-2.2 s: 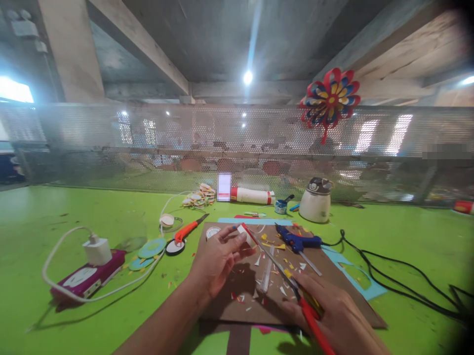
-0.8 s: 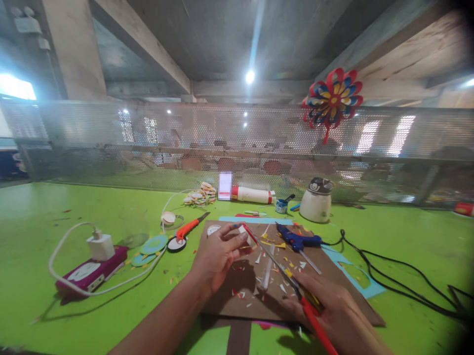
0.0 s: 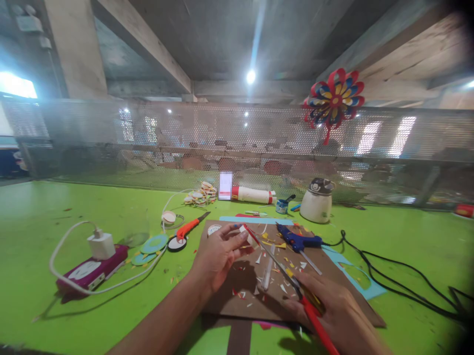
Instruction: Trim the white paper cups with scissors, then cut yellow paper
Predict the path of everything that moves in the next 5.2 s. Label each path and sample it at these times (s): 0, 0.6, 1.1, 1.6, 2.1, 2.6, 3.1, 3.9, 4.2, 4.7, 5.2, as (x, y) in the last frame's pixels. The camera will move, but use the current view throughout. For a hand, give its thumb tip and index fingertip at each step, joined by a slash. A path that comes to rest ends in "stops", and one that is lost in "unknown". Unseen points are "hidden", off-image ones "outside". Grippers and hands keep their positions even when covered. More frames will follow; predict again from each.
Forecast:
left hand: (249, 232)/(247, 227) (247, 233)/(248, 232) (249, 232)/(249, 228) (249, 232)/(249, 227) (248, 232)/(248, 227) (250, 234)/(251, 229) (248, 231)/(248, 227) (243, 226)/(247, 228) (239, 223)/(243, 224) (242, 224)/(247, 226) (247, 228)/(249, 228)

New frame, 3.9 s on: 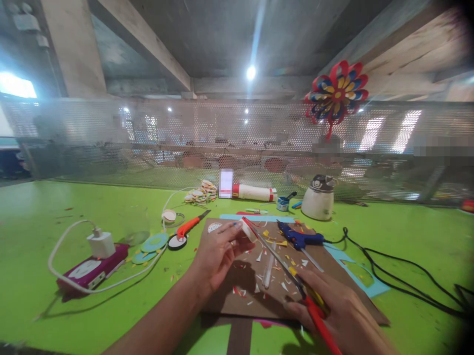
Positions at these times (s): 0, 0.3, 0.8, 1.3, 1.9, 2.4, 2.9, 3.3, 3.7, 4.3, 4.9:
right hand: (291, 300)/(286, 273) (296, 294)/(292, 278) (293, 300)/(288, 276) (292, 299)/(289, 283) (292, 300)/(288, 276) stops

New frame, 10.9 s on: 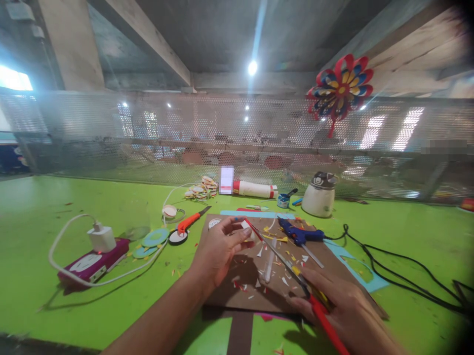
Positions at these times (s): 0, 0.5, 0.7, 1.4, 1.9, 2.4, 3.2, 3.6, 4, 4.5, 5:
right hand: (295, 296)/(289, 276) (294, 298)/(291, 281) (294, 296)/(290, 277) (296, 297)/(291, 279) (295, 295)/(291, 281) (296, 295)/(290, 277) (293, 297)/(288, 272) (293, 296)/(291, 279) (292, 297)/(289, 270) (292, 295)/(290, 267) (295, 293)/(295, 271)

